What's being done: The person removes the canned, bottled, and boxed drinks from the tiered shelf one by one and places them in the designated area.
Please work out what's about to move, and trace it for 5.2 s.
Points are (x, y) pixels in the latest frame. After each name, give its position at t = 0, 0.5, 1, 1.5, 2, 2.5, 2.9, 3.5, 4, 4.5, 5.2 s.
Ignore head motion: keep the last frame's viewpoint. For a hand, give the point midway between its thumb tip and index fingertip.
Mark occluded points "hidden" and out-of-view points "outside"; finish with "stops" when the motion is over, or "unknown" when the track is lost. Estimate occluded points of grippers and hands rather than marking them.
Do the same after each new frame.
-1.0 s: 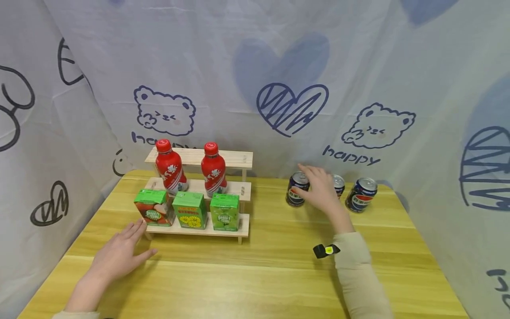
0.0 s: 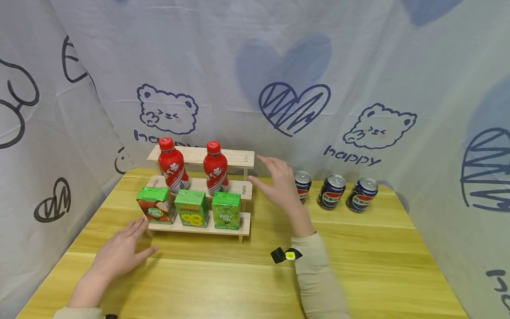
red drink bottle: (216, 169) (216, 169) (216, 169) (214, 168) (215, 169) (216, 169) (224, 168) (250, 172) (276, 180) (302, 193) (332, 209)
right hand: (252, 166) (230, 165) (217, 163) (213, 162) (213, 163) (214, 163) (222, 162) (246, 166) (272, 174) (296, 186) (325, 203)

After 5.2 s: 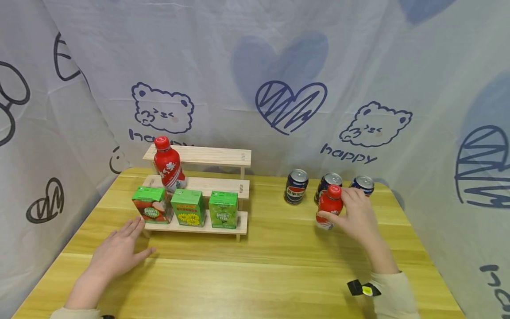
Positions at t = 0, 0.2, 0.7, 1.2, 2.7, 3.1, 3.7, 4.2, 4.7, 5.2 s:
red drink bottle: (329, 207) (336, 209) (348, 211) (353, 212) stops
right hand: (322, 201) (329, 203) (339, 205) (344, 206) (358, 196) (352, 190) (323, 180) (283, 175) (247, 174) (217, 167)

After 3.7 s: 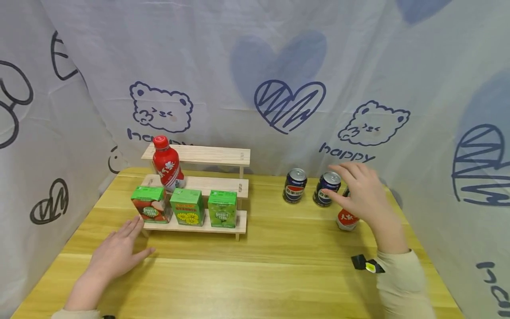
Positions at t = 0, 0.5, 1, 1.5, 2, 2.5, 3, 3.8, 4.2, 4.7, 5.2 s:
red drink bottle: (167, 164) (167, 164) (167, 164) (167, 164) (167, 164) (167, 164) (164, 163) (163, 165) (165, 163) (179, 162) (206, 161)
right hand: (322, 179) (282, 174) (246, 173) (216, 166) (189, 159) (171, 158) (167, 159) (166, 161) (168, 162) (180, 162) (204, 160)

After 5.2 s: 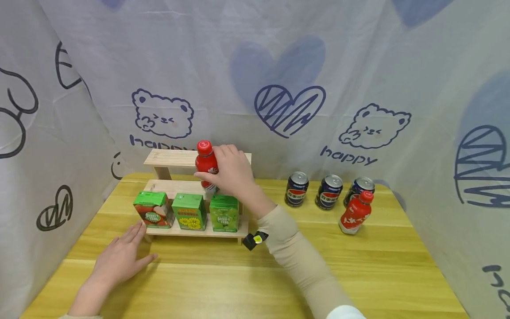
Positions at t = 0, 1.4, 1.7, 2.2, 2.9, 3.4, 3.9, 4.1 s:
red drink bottle: (207, 166) (266, 190) (274, 195) (288, 203) (305, 209) (310, 210) (315, 210) (315, 210)
right hand: (206, 164) (262, 184) (269, 190) (283, 197) (299, 203) (305, 204) (310, 205) (311, 205)

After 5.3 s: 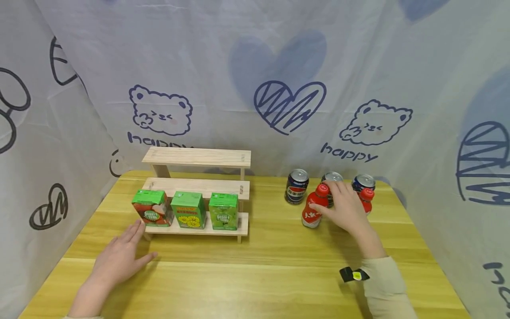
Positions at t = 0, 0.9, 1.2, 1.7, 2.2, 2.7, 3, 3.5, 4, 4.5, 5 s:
green grape juice box: (224, 212) (224, 212) (224, 212) (224, 212) (225, 212) (224, 212) (225, 213) (237, 214) (263, 216) (292, 221) (323, 226)
right hand: (312, 192) (274, 187) (255, 191) (228, 197) (218, 201) (218, 202) (219, 203) (231, 204) (258, 207) (287, 213) (318, 217)

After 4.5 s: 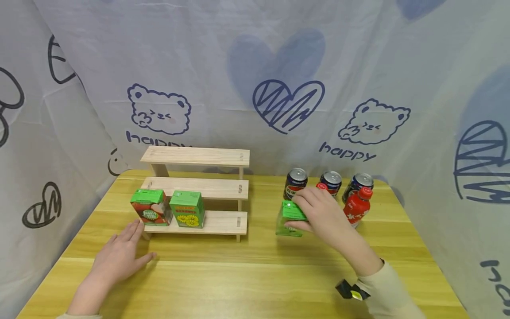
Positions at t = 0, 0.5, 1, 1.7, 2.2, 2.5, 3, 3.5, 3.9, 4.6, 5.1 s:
green grape juice box: (291, 219) (322, 224) (350, 235) (373, 239) stops
right hand: (285, 211) (317, 215) (343, 224) (365, 229) (370, 232) (371, 231) (369, 229) (366, 227) (366, 226) (342, 211) (300, 209)

